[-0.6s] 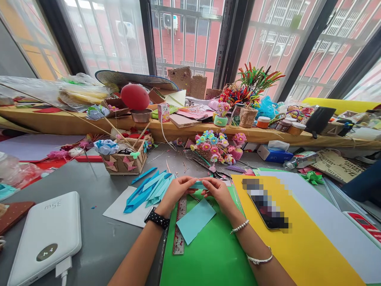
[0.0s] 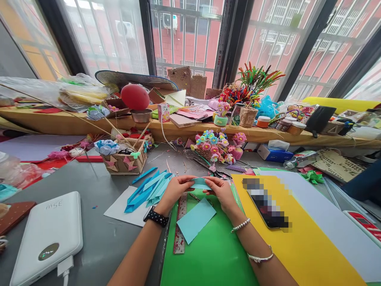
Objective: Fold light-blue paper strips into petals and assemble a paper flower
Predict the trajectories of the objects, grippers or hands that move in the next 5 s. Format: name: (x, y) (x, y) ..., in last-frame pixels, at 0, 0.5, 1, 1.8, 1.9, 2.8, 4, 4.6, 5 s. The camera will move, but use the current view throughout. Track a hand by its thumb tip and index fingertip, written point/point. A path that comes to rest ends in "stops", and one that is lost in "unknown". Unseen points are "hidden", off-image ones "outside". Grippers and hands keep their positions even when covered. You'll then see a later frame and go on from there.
folded light-blue paper petal: (201, 184) (200, 184) (199, 184) (199, 185) (199, 186) (198, 187) (198, 188) (195, 185) (193, 182)
left hand: (197, 183)/(199, 179) (197, 185)/(200, 181) (198, 183)/(199, 182) (197, 184)/(198, 182) (198, 184)/(197, 181) (198, 181)/(191, 172) (199, 182)/(192, 172) (197, 179)/(189, 171) (196, 179)/(187, 170)
right hand: (206, 180)/(202, 179) (205, 181)/(202, 180) (203, 183)/(201, 180) (203, 182)/(200, 184) (203, 182)/(201, 185) (200, 185)/(203, 193) (200, 186)/(200, 192) stops

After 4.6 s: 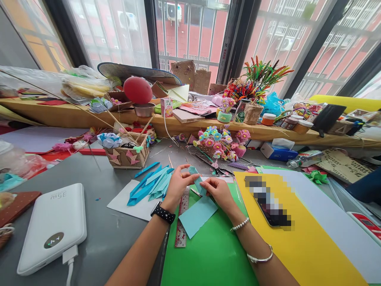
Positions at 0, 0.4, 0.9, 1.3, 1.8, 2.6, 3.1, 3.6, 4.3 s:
folded light-blue paper petal: (198, 180) (195, 177) (196, 176) (195, 175) (196, 176) (203, 188) (203, 188) (203, 190) (197, 180)
right hand: (201, 182)/(202, 189) (201, 181)/(201, 187) (202, 180)/(203, 187) (204, 179)/(202, 186) (202, 181)/(202, 189) (207, 177)/(209, 185) (208, 177)/(208, 184) (209, 176)/(210, 184) (201, 182)/(202, 189)

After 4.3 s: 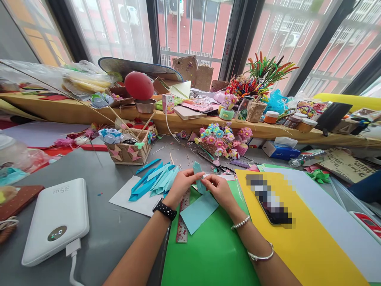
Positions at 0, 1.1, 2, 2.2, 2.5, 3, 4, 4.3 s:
folded light-blue paper petal: (199, 177) (199, 170) (204, 173) (204, 173) (201, 174) (196, 169) (192, 171) (191, 172)
small metal scissors: (199, 191) (199, 191) (199, 191) (199, 191) (199, 191) (199, 191) (208, 197) (209, 198)
left hand: (205, 175)/(201, 180) (203, 175)/(198, 168) (205, 178)/(205, 176) (205, 176)/(205, 174) (203, 174)/(207, 168) (200, 169)/(200, 170) (195, 164)/(202, 168) (192, 162)/(201, 165)
right hand: (203, 179)/(204, 186) (206, 176)/(206, 183) (208, 174)/(208, 179) (207, 175)/(207, 179) (205, 176)/(204, 180) (209, 178)/(209, 182) (222, 204)/(216, 203) (224, 204)/(218, 204)

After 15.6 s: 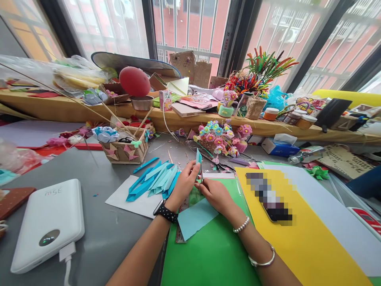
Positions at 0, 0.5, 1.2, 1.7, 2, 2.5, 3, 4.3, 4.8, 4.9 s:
folded light-blue paper petal: (199, 162) (199, 161) (198, 162) (198, 162) (198, 162) (198, 163) (193, 166) (208, 182) (207, 174) (207, 174)
small metal scissors: (201, 177) (202, 177) (202, 177) (202, 177) (202, 176) (202, 177) (207, 177) (214, 191) stops
left hand: (201, 165)/(204, 163) (200, 165)/(204, 163) (199, 164)/(204, 165) (199, 164)/(202, 169) (199, 163)/(204, 168) (199, 164)/(202, 169) (193, 162)/(199, 164) (212, 184)/(214, 191) (206, 175)/(205, 173) (206, 175)/(205, 173)
right hand: (196, 183)/(202, 192) (196, 182)/(201, 191) (198, 181)/(201, 190) (199, 181)/(201, 190) (200, 181)/(201, 190) (201, 180)/(202, 193) (204, 179)/(206, 189) (212, 176)/(213, 176) (215, 175)/(214, 173) (215, 174)/(214, 172)

